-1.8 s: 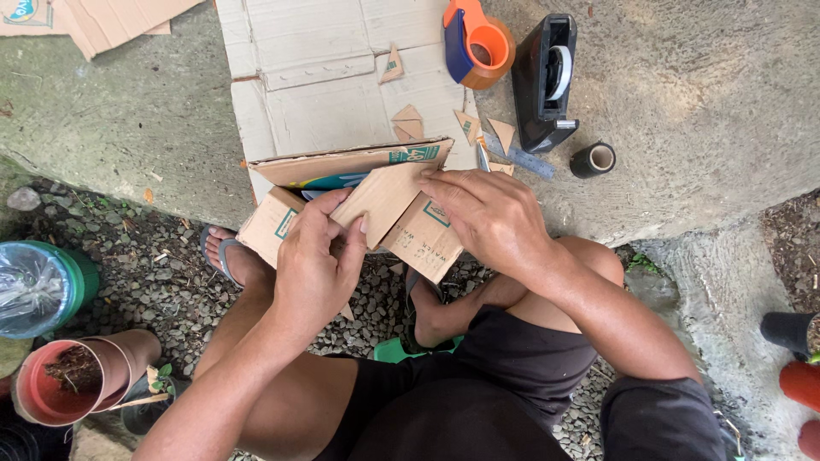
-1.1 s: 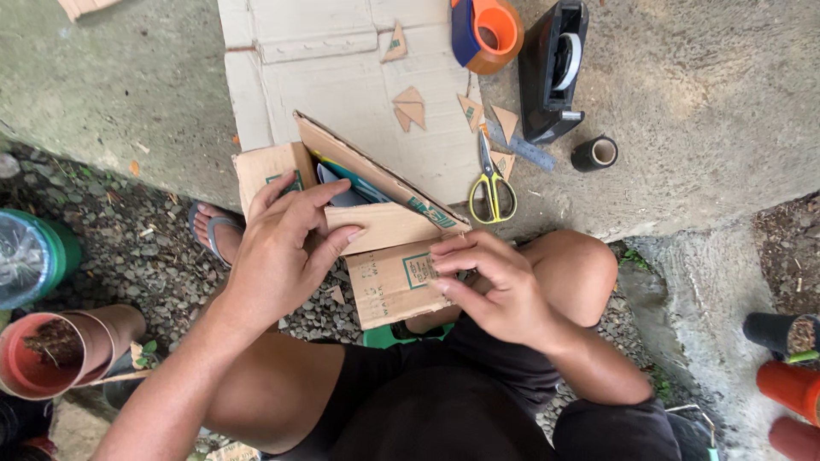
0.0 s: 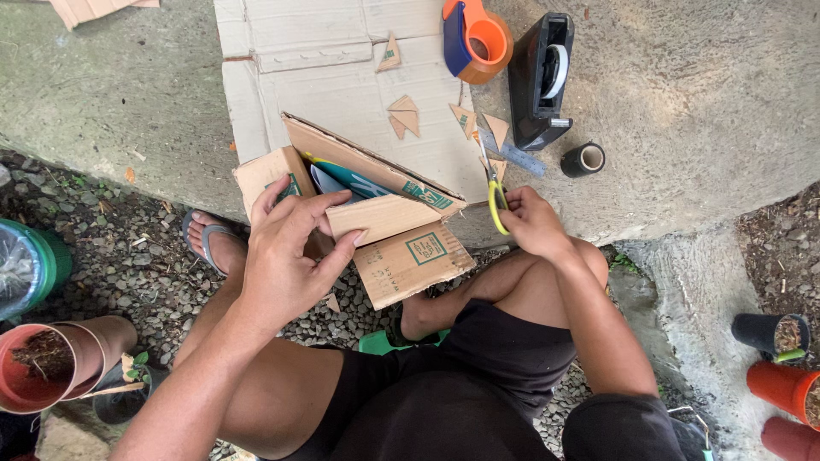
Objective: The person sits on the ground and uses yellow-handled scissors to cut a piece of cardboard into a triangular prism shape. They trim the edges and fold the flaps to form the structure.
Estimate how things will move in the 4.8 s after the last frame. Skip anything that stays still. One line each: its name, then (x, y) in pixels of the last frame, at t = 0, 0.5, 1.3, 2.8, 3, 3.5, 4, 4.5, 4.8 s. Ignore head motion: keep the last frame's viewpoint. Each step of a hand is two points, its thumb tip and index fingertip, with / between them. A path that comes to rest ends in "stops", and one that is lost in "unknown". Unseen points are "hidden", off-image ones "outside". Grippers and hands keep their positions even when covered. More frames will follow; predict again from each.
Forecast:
triangular cardboard box: (359, 211) (356, 206) (361, 203) (372, 245) (372, 246) (372, 247) (352, 231) (353, 221) (358, 216)
yellow-handled scissors: (493, 190) (500, 252) (511, 289) (478, 290) (478, 286) (482, 291) (546, 298) (523, 287) (515, 276)
left hand: (358, 234)/(346, 200) (348, 242)/(345, 224) (385, 270)/(422, 235) (412, 307)/(447, 263) (412, 308)/(449, 268) (409, 312)/(447, 275) (346, 298)/(393, 270) (331, 297)/(365, 272) (330, 292)/(366, 267)
right hand: (495, 208)/(498, 196) (502, 278)/(509, 238) (504, 322)/(511, 307) (460, 302)/(453, 317) (466, 292)/(461, 314) (484, 282)/(464, 320) (548, 331)/(546, 324) (529, 314)/(543, 298) (524, 307)/(538, 292)

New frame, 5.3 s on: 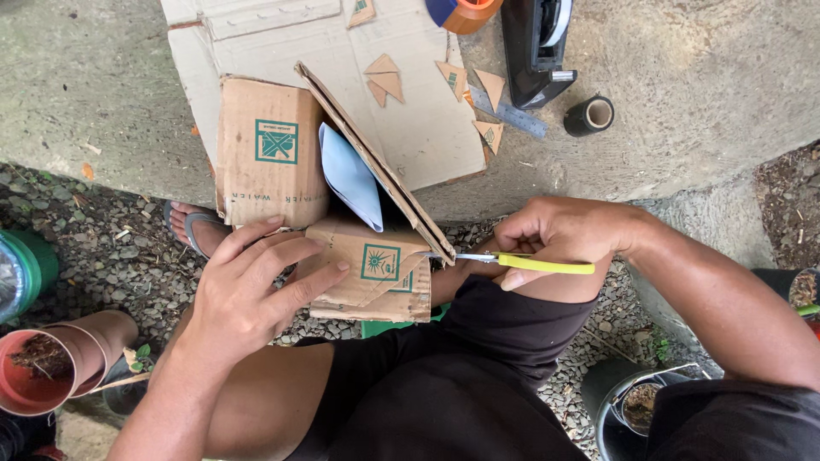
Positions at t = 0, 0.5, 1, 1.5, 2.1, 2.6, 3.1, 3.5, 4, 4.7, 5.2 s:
triangular cardboard box: (333, 205) (333, 202) (335, 202) (339, 206) (335, 199) (328, 202) (319, 201) (315, 204) (324, 190) (329, 190) (335, 189)
yellow-handled scissors: (506, 260) (502, 259) (501, 262) (497, 264) (487, 247) (492, 231) (479, 268) (523, 232) (473, 154) (468, 163) (468, 163)
thin cardboard strip offcut: hidden hidden hidden hidden hidden (395, 274) (413, 210) (423, 163) (434, 107) stops
left hand: (311, 287)/(342, 263) (312, 288)/(341, 264) (313, 285)/(344, 263) (316, 286)/(344, 266) (314, 274)/(339, 251) (317, 266)/(337, 246) (316, 267)/(334, 243) (319, 262)/(328, 236) (320, 211)/(309, 175) (325, 196)/(308, 151) (338, 196)/(328, 158)
right hand: (506, 289)/(525, 272) (512, 282)/(519, 274) (515, 283)/(503, 280) (512, 289)/(516, 277) (495, 255)/(512, 236) (500, 237)/(523, 222) (470, 288)/(490, 283) (490, 235)/(510, 220) (459, 169)/(493, 152) (483, 159)/(488, 147) (437, 209)/(424, 165)

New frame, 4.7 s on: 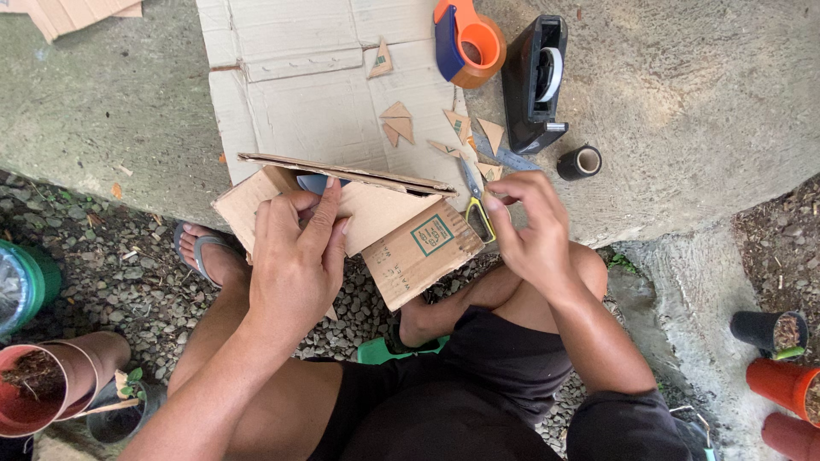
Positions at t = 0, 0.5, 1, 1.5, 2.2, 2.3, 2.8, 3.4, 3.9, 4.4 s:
triangular cardboard box: (348, 215) (356, 214) (362, 212) (358, 209) (365, 209) (365, 210) (374, 218) (375, 208) (373, 196) (384, 199)
left hand: (344, 221)/(334, 179) (356, 221)/(352, 186) (371, 224)/(359, 186) (370, 228)/(371, 195) (375, 226)/(382, 196) (375, 226)/(382, 196) (327, 241)/(325, 227) (383, 279)/(380, 229) (292, 207)/(250, 155) (287, 233)/(286, 201)
right hand: (488, 194)/(493, 183) (447, 236)/(437, 196) (456, 232)/(440, 192) (447, 234)/(423, 193) (448, 232)/(424, 191) (450, 233)/(426, 191) (466, 241)/(441, 196) (469, 245)/(466, 194) (459, 227)/(482, 195) (456, 216)/(426, 197)

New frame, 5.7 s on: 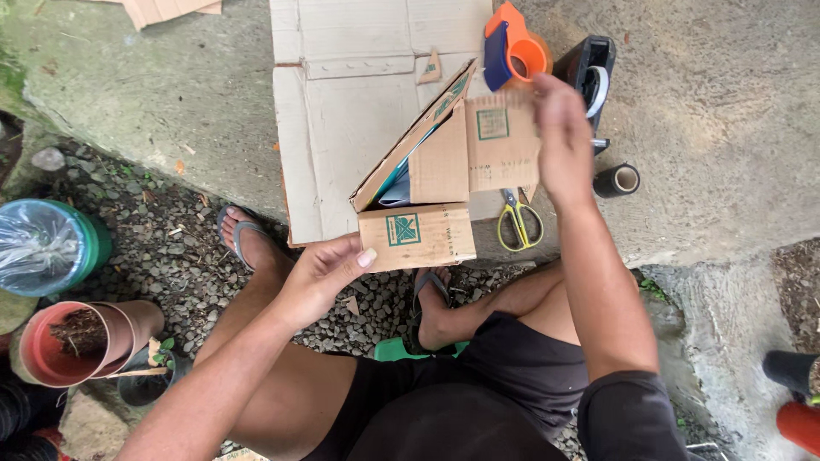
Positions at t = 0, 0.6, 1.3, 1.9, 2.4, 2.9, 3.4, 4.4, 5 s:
yellow-handled scissors: (516, 215) (512, 211) (504, 333) (469, 300) (468, 294) (462, 293) (453, 282) (460, 280) (457, 275)
left hand: (370, 257)/(386, 244) (379, 263)/(392, 247) (388, 267)/(401, 261) (389, 270)/(398, 266) (390, 266)/(394, 265) (388, 263)/(392, 264) (393, 264)/(398, 266) (405, 267)/(421, 253) (407, 268)/(421, 254)
right hand: (547, 88)/(535, 68) (508, 224)/(528, 205) (557, 376)/(521, 355) (488, 339)/(482, 325) (475, 318)/(475, 317) (468, 315)/(477, 321) (460, 307)/(466, 308) (470, 306)/(502, 309) (469, 298)/(494, 303)

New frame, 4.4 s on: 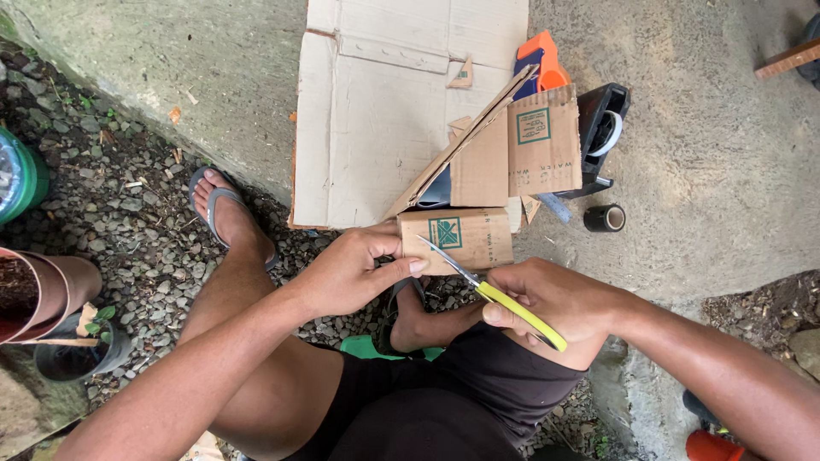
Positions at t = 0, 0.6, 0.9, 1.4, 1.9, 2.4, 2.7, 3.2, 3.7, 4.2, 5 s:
yellow-handled scissors: (484, 289) (483, 286) (482, 291) (481, 288) (477, 282) (494, 299) (510, 343) (521, 256) stops
triangular cardboard offcut: hidden hidden hidden hidden hidden (418, 257) (422, 266) (414, 254) (387, 278) stops
left hand: (423, 267)/(439, 256) (425, 269)/(439, 257) (425, 272)/(439, 260) (422, 272)/(437, 262) (426, 274)/(439, 265) (421, 275)/(430, 267) (416, 287)/(417, 272) (410, 269)/(409, 266) (390, 243)/(375, 233) (407, 204)/(410, 172) (403, 210)/(406, 176)
right hand: (480, 316)/(505, 323) (482, 308)/(498, 316) (485, 308)/(495, 318) (478, 298)/(491, 321) (471, 286)/(492, 317) (499, 330)/(516, 324) (516, 380)/(525, 351) (518, 253)/(523, 240) (465, 217)/(465, 205) (464, 202)/(470, 168) (459, 206)/(477, 158)

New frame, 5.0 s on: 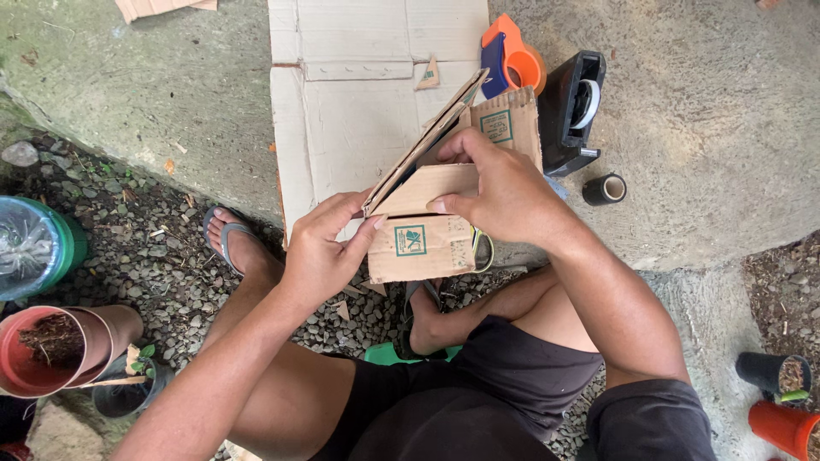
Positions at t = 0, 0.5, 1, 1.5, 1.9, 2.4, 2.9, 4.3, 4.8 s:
triangular cardboard box: (438, 183) (440, 183) (446, 189) (451, 190) (444, 190) (451, 188) (457, 187) (460, 192) (449, 184)
yellow-handled scissors: (482, 247) (482, 247) (482, 247) (482, 247) (482, 247) (487, 235) (517, 341) (467, 289) (460, 277)
left hand: (380, 219)/(377, 186) (382, 220)/(382, 188) (390, 274)/(383, 267) (397, 262)/(412, 276) (389, 257)/(400, 274) (397, 260)/(407, 269) (409, 261)/(417, 270) (409, 268)/(422, 272) (417, 278)/(426, 281)
right hand: (434, 205)/(445, 155) (440, 202)/(449, 162) (464, 251)/(446, 240) (469, 285)/(448, 267) (479, 248)/(488, 246) (477, 259)/(489, 250) (550, 418)/(526, 372) (478, 341)/(489, 341) (474, 325)/(487, 331)

